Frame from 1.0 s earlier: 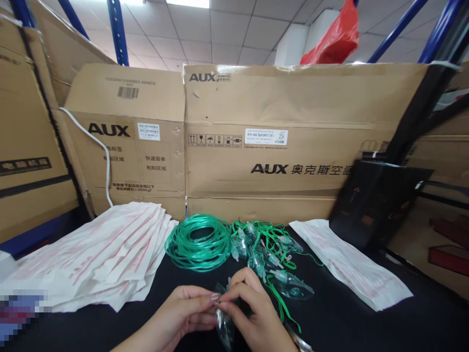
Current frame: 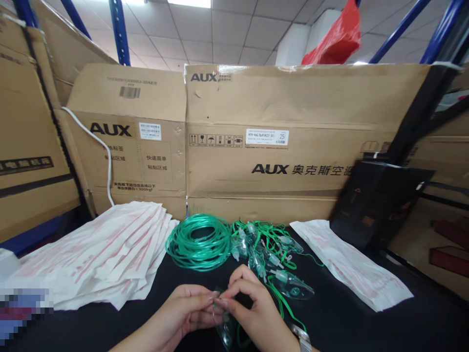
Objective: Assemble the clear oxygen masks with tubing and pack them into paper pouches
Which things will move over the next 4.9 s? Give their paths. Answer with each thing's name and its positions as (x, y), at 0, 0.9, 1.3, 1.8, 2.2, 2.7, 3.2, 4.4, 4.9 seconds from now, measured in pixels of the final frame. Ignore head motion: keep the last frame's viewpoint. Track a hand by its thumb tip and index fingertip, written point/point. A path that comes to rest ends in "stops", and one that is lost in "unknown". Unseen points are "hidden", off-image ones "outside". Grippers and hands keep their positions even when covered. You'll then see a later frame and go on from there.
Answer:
clear oxygen mask with green strap: (226, 323) (225, 324) (224, 323) (223, 321) (221, 311) (221, 308) (221, 318) (220, 296) (227, 330)
left hand: (219, 294)/(223, 301) (219, 297)/(223, 304) (219, 296)/(224, 304) (216, 290)/(219, 298) (212, 286)/(215, 292) (212, 283)/(216, 288) (217, 288)/(217, 301) (213, 284)/(216, 289) (223, 304)/(220, 313)
right hand: (221, 299)/(223, 305) (221, 298)/(222, 306) (222, 301)/(221, 308) (230, 302)/(214, 304) (229, 293)/(216, 285) (230, 296)/(220, 287) (232, 296)/(221, 299) (223, 302)/(221, 284) (221, 296)/(219, 296)

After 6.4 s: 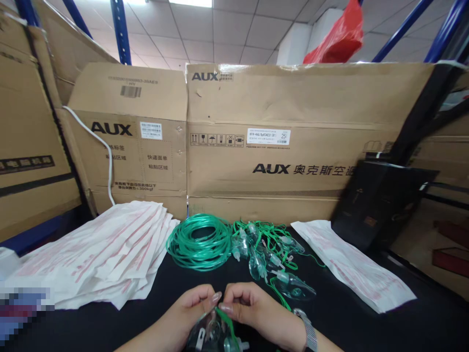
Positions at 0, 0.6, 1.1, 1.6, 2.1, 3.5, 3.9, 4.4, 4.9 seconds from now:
clear oxygen mask with green strap: (213, 332) (210, 335) (216, 336) (219, 332) (224, 326) (223, 318) (229, 299) (224, 332) (198, 282)
left hand: (220, 294)/(209, 312) (223, 298)/(211, 315) (223, 302)/(214, 317) (222, 290)/(210, 309) (229, 322)/(215, 310) (218, 288)/(220, 299) (216, 285)/(214, 304) (227, 314)/(220, 318) (200, 264)/(196, 274)
right hand: (222, 308)/(229, 318) (223, 317)/(230, 327) (220, 316)/(225, 328) (224, 304)/(232, 320) (223, 291)/(229, 310) (228, 281)/(231, 298) (237, 266)/(236, 283) (222, 297)/(229, 312) (225, 295)/(217, 276)

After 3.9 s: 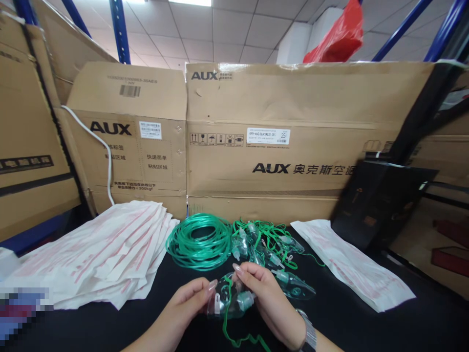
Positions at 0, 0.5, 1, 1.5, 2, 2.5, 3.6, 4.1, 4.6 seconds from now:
clear oxygen mask with green strap: (229, 298) (224, 332) (198, 282) (159, 247) (164, 251) (193, 296) (217, 323) (213, 311) (213, 318)
left hand: (216, 284)/(214, 303) (227, 313)/(220, 318) (200, 264)/(196, 274) (153, 236)/(153, 237) (160, 237)/(162, 233) (194, 263)/(197, 261) (220, 299)/(221, 315) (218, 293)/(212, 306) (222, 302)/(220, 311)
right hand: (237, 266)/(236, 282) (222, 297)/(228, 311) (225, 295)/(217, 275) (262, 241)/(256, 231) (290, 223)/(291, 222) (245, 258)/(244, 279) (228, 283)/(230, 307) (230, 277)/(233, 289) (223, 299)/(230, 312)

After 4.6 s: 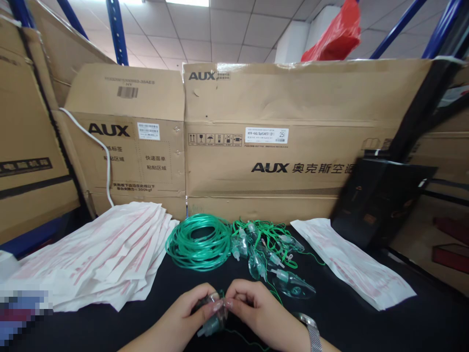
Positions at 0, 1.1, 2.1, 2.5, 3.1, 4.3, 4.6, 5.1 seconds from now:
clear oxygen mask with green strap: (213, 319) (213, 322) (213, 324) (213, 323) (210, 325) (204, 334) stops
left hand: (222, 302)/(220, 311) (219, 296)/(214, 315) (219, 295)/(210, 317) (219, 295)/(213, 318) (218, 293)/(209, 317) (220, 297)/(210, 330) (220, 297)/(211, 330) (220, 297)/(215, 330)
right hand: (223, 299)/(230, 312) (226, 304)/(228, 319) (228, 304)/(229, 320) (233, 310)/(229, 321) (230, 318)/(228, 328) (226, 330)/(227, 340) (227, 331)/(227, 340) (231, 330)/(227, 338)

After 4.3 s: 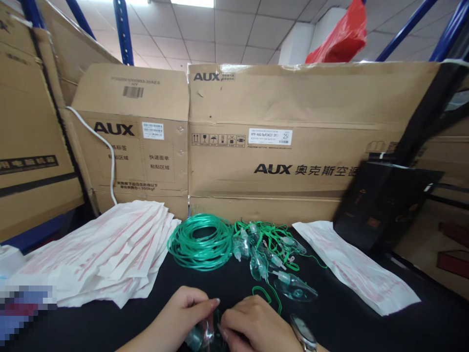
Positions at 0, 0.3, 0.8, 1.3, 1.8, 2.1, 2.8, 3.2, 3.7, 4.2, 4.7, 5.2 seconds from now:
clear oxygen mask with green strap: (205, 333) (205, 334) (207, 334) (207, 337) (208, 337) (209, 336) (209, 336) (210, 336) (222, 333) (225, 339) (218, 340) (219, 337)
left hand: (221, 297)/(212, 330) (222, 297)/(212, 330) (222, 297)/(216, 331) (223, 300)/(219, 335) (223, 300)/(218, 334) (224, 300)/(213, 329) (222, 300)/(216, 332) (222, 299)/(217, 329) (232, 339)/(225, 343) outside/(228, 340) outside outside
right hand: (227, 331)/(228, 341) (228, 332)/(228, 341) (232, 330)/(228, 339) (233, 330)/(228, 339) (234, 328)/(226, 337) (234, 329)/(226, 336) (229, 324)/(227, 325) (225, 317)/(228, 321) (221, 301)/(235, 322) (221, 316)/(233, 333) (224, 326)/(237, 335) (222, 307)/(234, 323)

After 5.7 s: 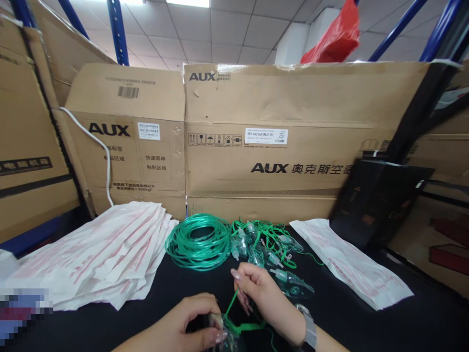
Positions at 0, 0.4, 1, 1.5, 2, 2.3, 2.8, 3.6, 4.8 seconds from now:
clear oxygen mask with green strap: (223, 336) (217, 303) (217, 299) (205, 279) (207, 303) (209, 313) (210, 310) (209, 303) (207, 301)
left hand: (227, 333)/(224, 336) (212, 320)/(221, 324) (211, 314)/(224, 318) (205, 282)/(205, 286) (216, 298)/(214, 300) (219, 302)/(215, 309) (215, 290)/(213, 306) (208, 278)/(207, 295) (204, 277)/(211, 287)
right hand: (232, 270)/(241, 290) (228, 279)/(236, 303) (227, 285)/(224, 279) (223, 294)/(219, 283) (221, 301)/(220, 292) (220, 302)/(222, 303) (242, 260)/(239, 256) (245, 257)/(236, 251) (234, 206)/(228, 210)

